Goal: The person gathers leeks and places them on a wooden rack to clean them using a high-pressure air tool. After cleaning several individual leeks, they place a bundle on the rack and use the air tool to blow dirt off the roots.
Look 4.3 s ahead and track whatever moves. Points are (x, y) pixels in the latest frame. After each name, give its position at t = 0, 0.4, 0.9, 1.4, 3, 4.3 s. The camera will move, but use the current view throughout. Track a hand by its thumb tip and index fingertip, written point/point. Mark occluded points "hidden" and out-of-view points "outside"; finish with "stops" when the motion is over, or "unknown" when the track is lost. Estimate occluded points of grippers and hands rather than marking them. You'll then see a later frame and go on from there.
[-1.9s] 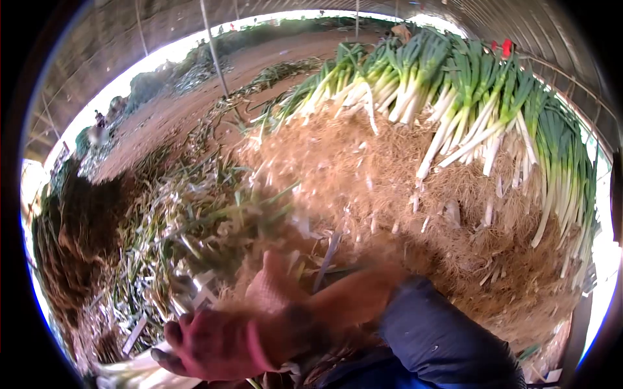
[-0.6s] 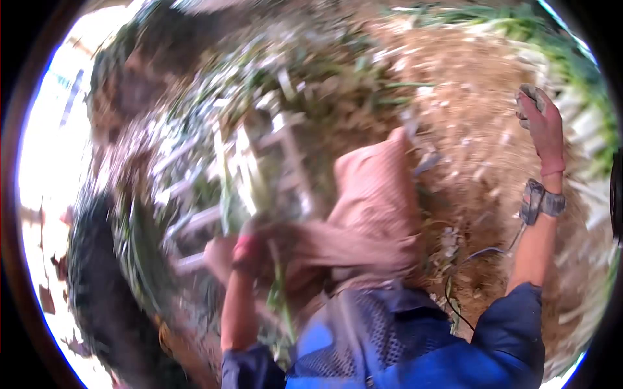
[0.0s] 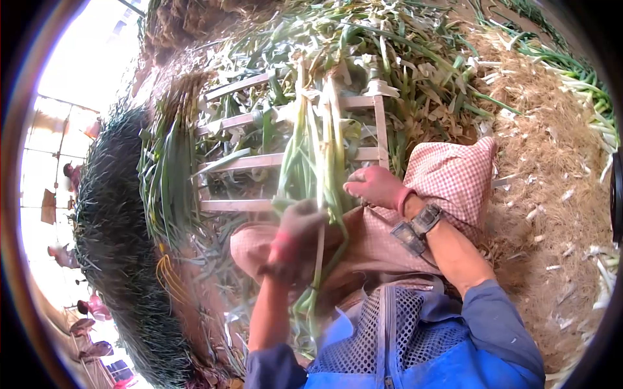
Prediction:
bunch of peeled leeks: (316, 151) (313, 139) (312, 126) (312, 133) (295, 121) (151, 102)
thin leek: (319, 243) (154, 206) hidden hidden hidden hidden
left hand: (321, 211)/(321, 205) (154, 187)/(153, 180) (296, 119)/(290, 120) (270, 135)/(269, 136) (277, 162)/(282, 164) (179, 68)/outside
right hand: (349, 182)/(354, 181) (340, 130)/(348, 134) (324, 133)/(340, 134) (324, 104)/(324, 108) (307, 139)/(289, 126) outside

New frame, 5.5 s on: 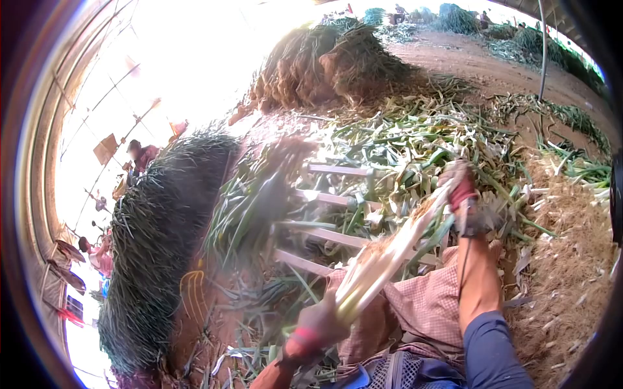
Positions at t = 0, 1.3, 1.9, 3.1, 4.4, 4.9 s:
bunch of peeled leeks: (358, 284) (366, 272) (363, 282) (368, 258) (376, 275) (372, 278)
left hand: (349, 324)/(334, 291) (363, 285)/(353, 256) (365, 295)/(358, 259) (359, 286)/(351, 255) (368, 287)/(363, 265) (367, 281)/(364, 265)
right hand: (456, 156)/(456, 165) (370, 260)/(369, 249) (384, 261)/(386, 257) (425, 225)/(432, 217) (444, 182)/(449, 183) (435, 211)/(430, 181)

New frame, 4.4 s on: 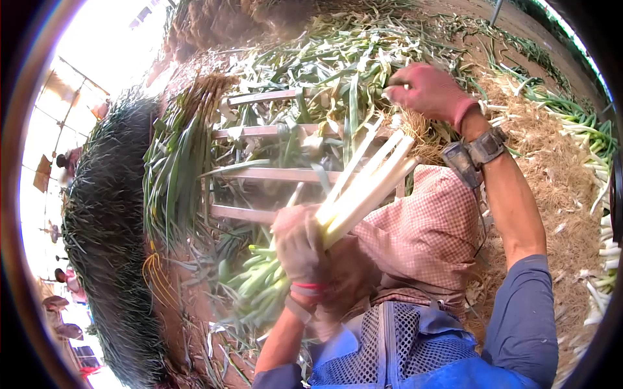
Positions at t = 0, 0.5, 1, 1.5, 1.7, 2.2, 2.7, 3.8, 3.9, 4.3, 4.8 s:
bunch of peeled leeks: (329, 219) (324, 224) (299, 248) (284, 220) (252, 183) (257, 185) (215, 208) (266, 278) (317, 163) (555, 32) hidden
left hand: (322, 235)/(309, 210) (319, 228)/(310, 209) (324, 263)/(301, 244) (295, 237)/(304, 211) (284, 224)/(287, 182) (229, 202)/(241, 188) (162, 272)/(161, 239) (264, 273)/(321, 217) (273, 215)/(327, 162) outside (488, 170)/(479, 157)
right hand: (400, 88)/(407, 89) (395, 126)/(384, 86) (386, 208)/(379, 198) (345, 184)/(332, 172) (342, 152)/(323, 141) (364, 190)/(354, 165) (357, 172)/(340, 139) (315, 290)/(303, 274) (311, 215)/(304, 196) unknown

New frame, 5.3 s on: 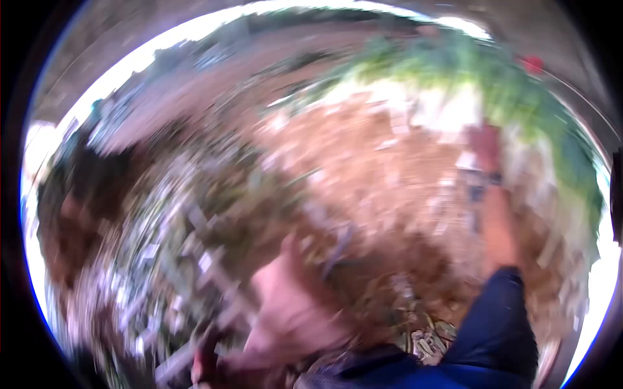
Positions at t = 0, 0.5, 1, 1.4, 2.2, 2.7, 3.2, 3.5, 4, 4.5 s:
bundle of unpeeled leeks: hidden hidden hidden hidden (94, 349) (105, 350) (124, 347) (142, 343) (168, 331) (176, 340)
left hand: (215, 324)/(216, 323) (168, 371)/(164, 363) outside (135, 380)/(129, 381) (91, 360)/(93, 365) (107, 367)/(105, 363) (115, 359)/(128, 370) (129, 358)/(136, 363) (153, 352)/(147, 349) (174, 386)/(169, 379)
right hand: (470, 131)/(479, 126) (215, 264)/(215, 257) (189, 353)/(178, 341) (139, 333)/(130, 324) (130, 324)/(127, 317) (133, 325)/(128, 317) (127, 319)/(126, 316) (140, 302)/(134, 298) (176, 284)/(172, 280) (294, 265)/(299, 263)

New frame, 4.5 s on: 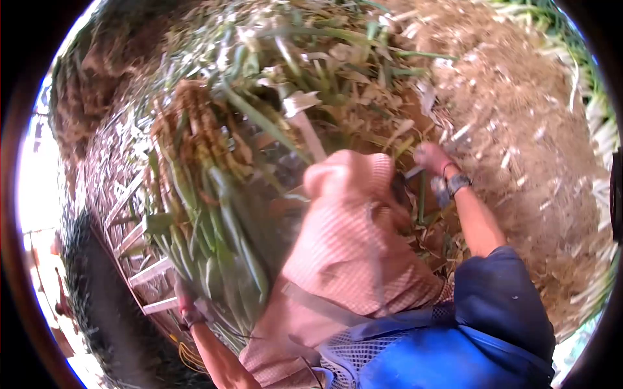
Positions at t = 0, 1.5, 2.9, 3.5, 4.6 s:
air gun: hidden (395, 137) (323, 216) (318, 231) (267, 157)
single leek: hidden hidden (251, 207) (269, 208) (268, 192)
left hand: (188, 272)/(184, 262) (286, 236)/(279, 209) (269, 228)/(265, 224) (280, 226)/(279, 224) (289, 217)/(277, 223)
right hand: (415, 154)/(418, 154) (449, 176)/(436, 163) (345, 244)/(336, 198) (344, 251)/(320, 218) (285, 177)/(267, 147)

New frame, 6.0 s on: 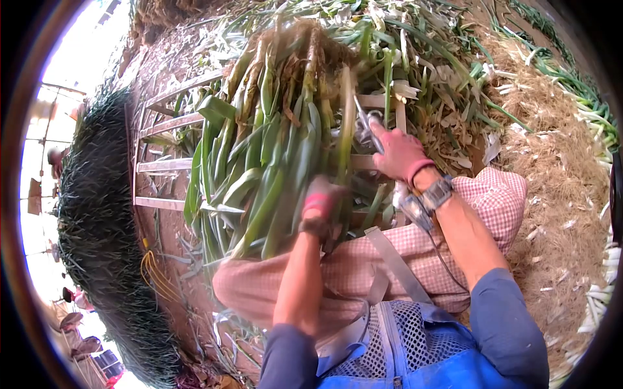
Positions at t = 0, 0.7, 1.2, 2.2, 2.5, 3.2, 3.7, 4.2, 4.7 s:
air gun: (370, 126) (378, 184) (350, 145) (343, 99) (348, 143) (329, 66) (360, 140) (375, 155) (351, 140)
single leek: (344, 156) (381, 150) stops
single leek: (309, 107) (309, 107) (307, 113) (308, 108) (307, 110) (311, 105) (332, 122) (422, 201) (416, 199)
left hand: (347, 184)/(338, 185) (369, 207)/(361, 203) (306, 127)/(301, 122) (365, 162)/(365, 156) (315, 126)/(306, 122) (324, 118)/(306, 123) (349, 142)/(334, 150) (410, 212)/(403, 203) (325, 138)/(319, 136)
right hand: (380, 155)/(376, 121) (392, 211)/(384, 171) (370, 186)/(363, 143) (355, 121)/(351, 90) (366, 183)/(357, 142) (337, 85)/(334, 57) (377, 176)/(368, 137) (394, 190)/(387, 148) (369, 168)/(358, 134)

